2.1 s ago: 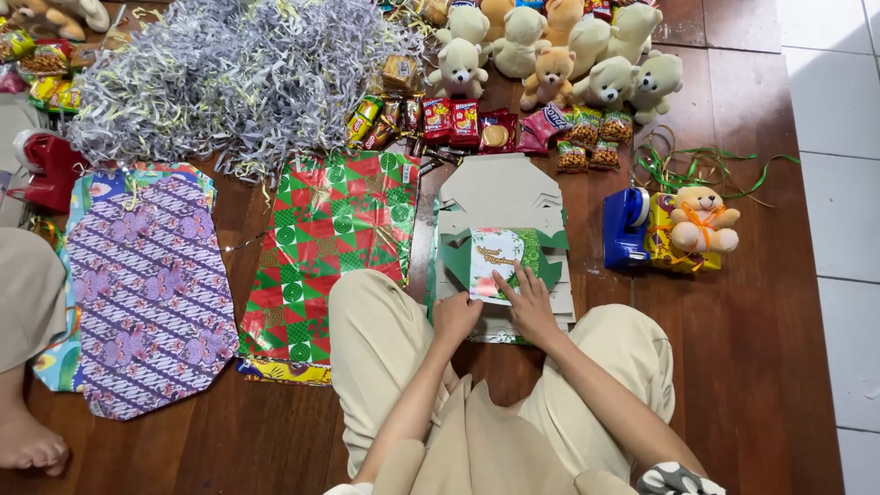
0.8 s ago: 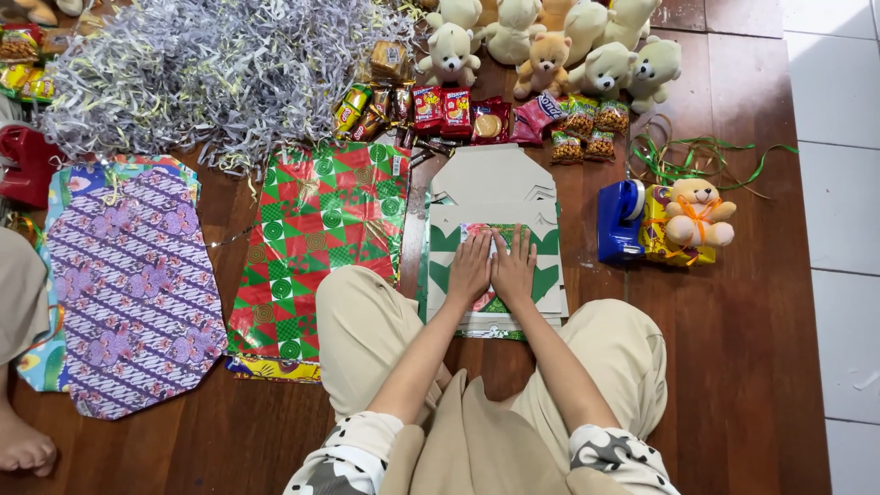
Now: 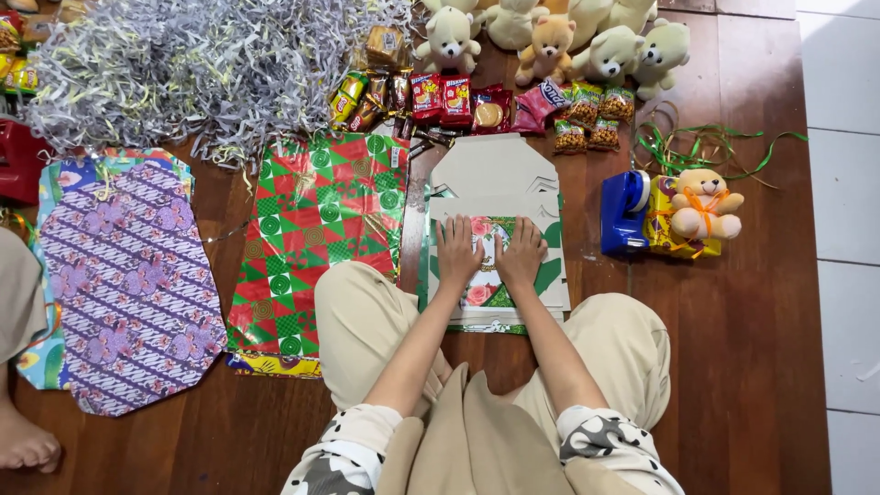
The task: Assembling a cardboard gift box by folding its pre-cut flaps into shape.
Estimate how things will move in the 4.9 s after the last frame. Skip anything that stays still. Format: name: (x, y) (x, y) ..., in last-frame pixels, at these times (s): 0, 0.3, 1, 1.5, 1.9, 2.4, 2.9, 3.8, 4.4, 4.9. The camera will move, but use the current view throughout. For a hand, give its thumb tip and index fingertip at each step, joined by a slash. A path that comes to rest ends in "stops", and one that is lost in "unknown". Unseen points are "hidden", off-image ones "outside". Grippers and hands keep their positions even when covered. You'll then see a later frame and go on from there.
right hand: (494, 233)/(517, 218) (496, 233)/(518, 217) (497, 233)/(519, 217) (497, 234)/(511, 210) (497, 233)/(503, 214) (497, 233)/(503, 212) (498, 234)/(502, 216) (478, 229)/(477, 217) (519, 234)/(524, 219) (515, 237)/(520, 215)

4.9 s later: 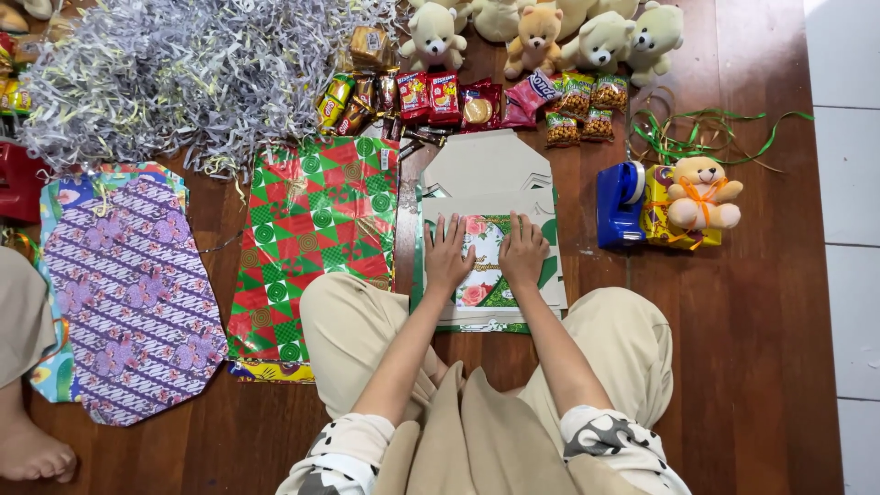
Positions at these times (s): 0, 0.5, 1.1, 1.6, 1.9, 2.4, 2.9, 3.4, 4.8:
left hand: (474, 245)/(466, 218) (475, 242)/(473, 215) (495, 236)/(489, 217) (494, 240)/(497, 212) (495, 242)/(491, 215) (487, 245)/(475, 221) (488, 245)/(472, 217) (477, 244)/(470, 215) (476, 249)/(470, 217)
right hand: (509, 233)/(513, 211) (509, 235)/(509, 213) (507, 236)/(510, 214) (509, 233)/(509, 214) (510, 234)/(502, 215) (509, 233)/(502, 214) (511, 233)/(504, 214) (477, 228)/(479, 216) (488, 320)/(510, 282)

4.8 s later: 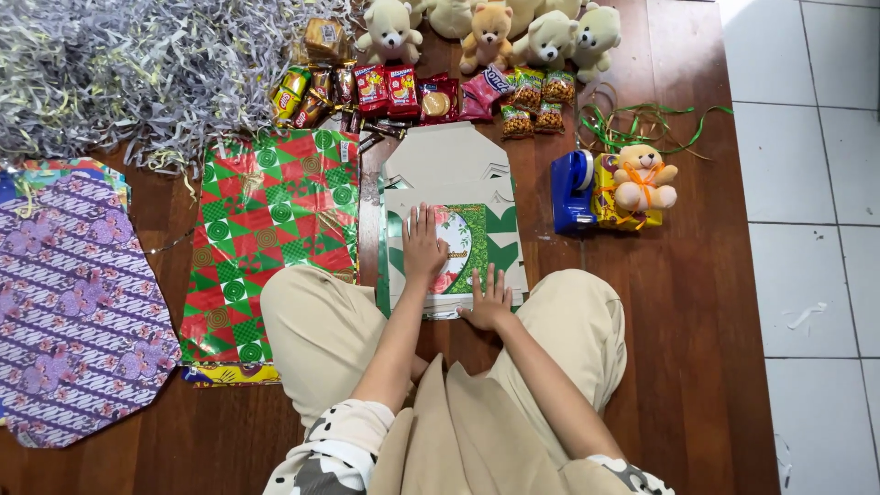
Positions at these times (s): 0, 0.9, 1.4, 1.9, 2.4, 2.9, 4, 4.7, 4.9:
green floral cardboard box blank: (454, 250) (451, 252) (454, 251) (454, 253) (456, 251) (452, 221) (449, 223) (453, 242) (453, 245)
left hand: (441, 239)/(434, 208) (415, 266)/(400, 242) (412, 294)/(406, 257) (412, 279)/(407, 247) (407, 238)/(400, 235) (425, 259)/(383, 224) (431, 284)/(429, 237) (437, 282)/(424, 244) (438, 284)/(418, 241)
right hand: (456, 308)/(475, 270) (496, 269)/(504, 241) (502, 282)/(508, 242) (503, 252)/(503, 247) (513, 221)/(511, 225) (513, 150)/(511, 144) (466, 145)/(461, 136) (469, 238)/(455, 223) (468, 248)/(454, 231)

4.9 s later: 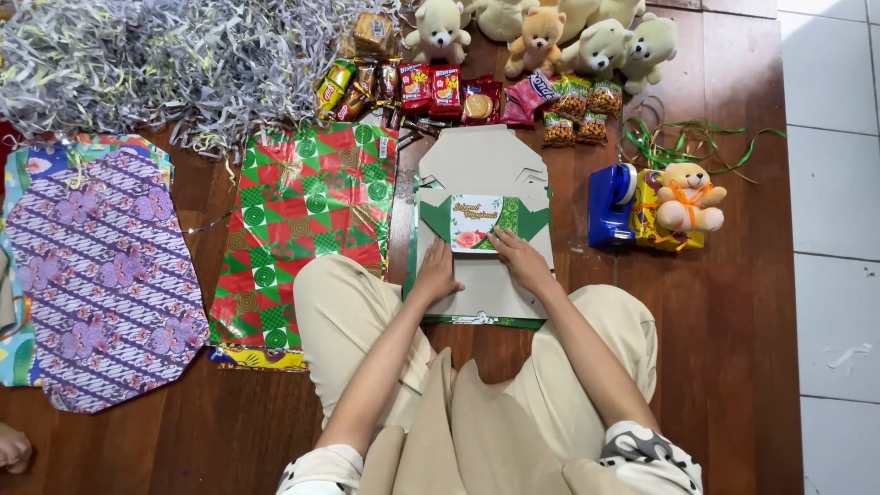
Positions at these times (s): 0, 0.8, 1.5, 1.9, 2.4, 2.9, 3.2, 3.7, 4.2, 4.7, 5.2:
left hand: (466, 289)/(448, 244) (479, 277)/(469, 245) (481, 274)/(470, 243) (481, 247)/(472, 234) (483, 233)/(473, 208) (485, 230)/(470, 200) (487, 223)/(470, 199) (483, 227)/(477, 200) stops
right hand: (499, 255)/(486, 237) (489, 247)/(486, 225) (487, 237)/(500, 216) (488, 231)/(505, 207) (488, 224)/(502, 202) (488, 224)/(496, 201) (490, 224)/(497, 200) (493, 221)/(487, 198) (492, 219)/(499, 199) (502, 217)/(503, 199) (500, 219)/(509, 198)

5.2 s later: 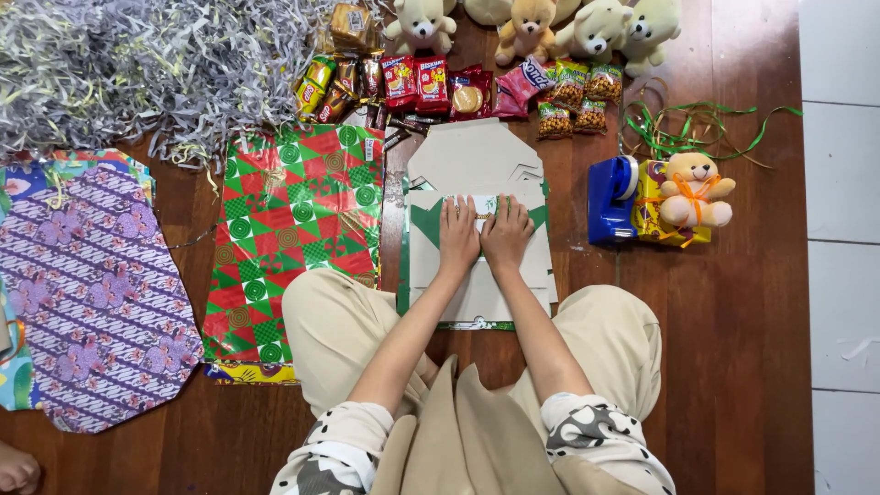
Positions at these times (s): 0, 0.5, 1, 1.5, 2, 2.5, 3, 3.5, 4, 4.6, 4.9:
left hand: (472, 223)/(471, 196) (474, 223)/(463, 198) (475, 224)/(454, 197) (460, 222)/(453, 196) (462, 221)/(450, 195) (460, 219)/(452, 194) (464, 220)/(459, 198) stops
right hand: (492, 218)/(501, 196) (493, 218)/(503, 196) (495, 218)/(496, 190) (473, 217)/(480, 197) (468, 218)/(464, 194) (492, 216)/(499, 192) (493, 216)/(508, 193) (486, 239)/(498, 216) (479, 216)/(483, 195) (462, 240)/(455, 220) (452, 226)/(449, 204)

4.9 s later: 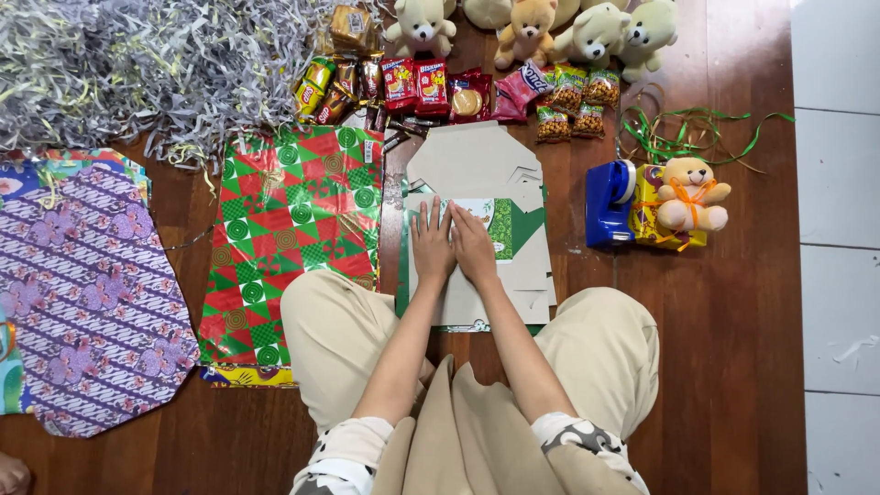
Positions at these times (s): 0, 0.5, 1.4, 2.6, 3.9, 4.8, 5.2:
green floral cardboard box blank: (478, 257) (478, 258) (478, 258) (480, 259) (478, 231) stops
left hand: (455, 227)/(452, 203) (456, 227)/(454, 201) (482, 226)/(477, 201) (463, 278)/(442, 253) (462, 279)/(447, 255) (464, 282)/(448, 258) (440, 321)/(426, 288)
right hand: (451, 227)/(447, 205) (488, 223)/(500, 200) (488, 223)/(509, 200) (496, 271)/(498, 250) (472, 222)/(478, 194) (474, 256)/(480, 229) (474, 255)/(478, 227)

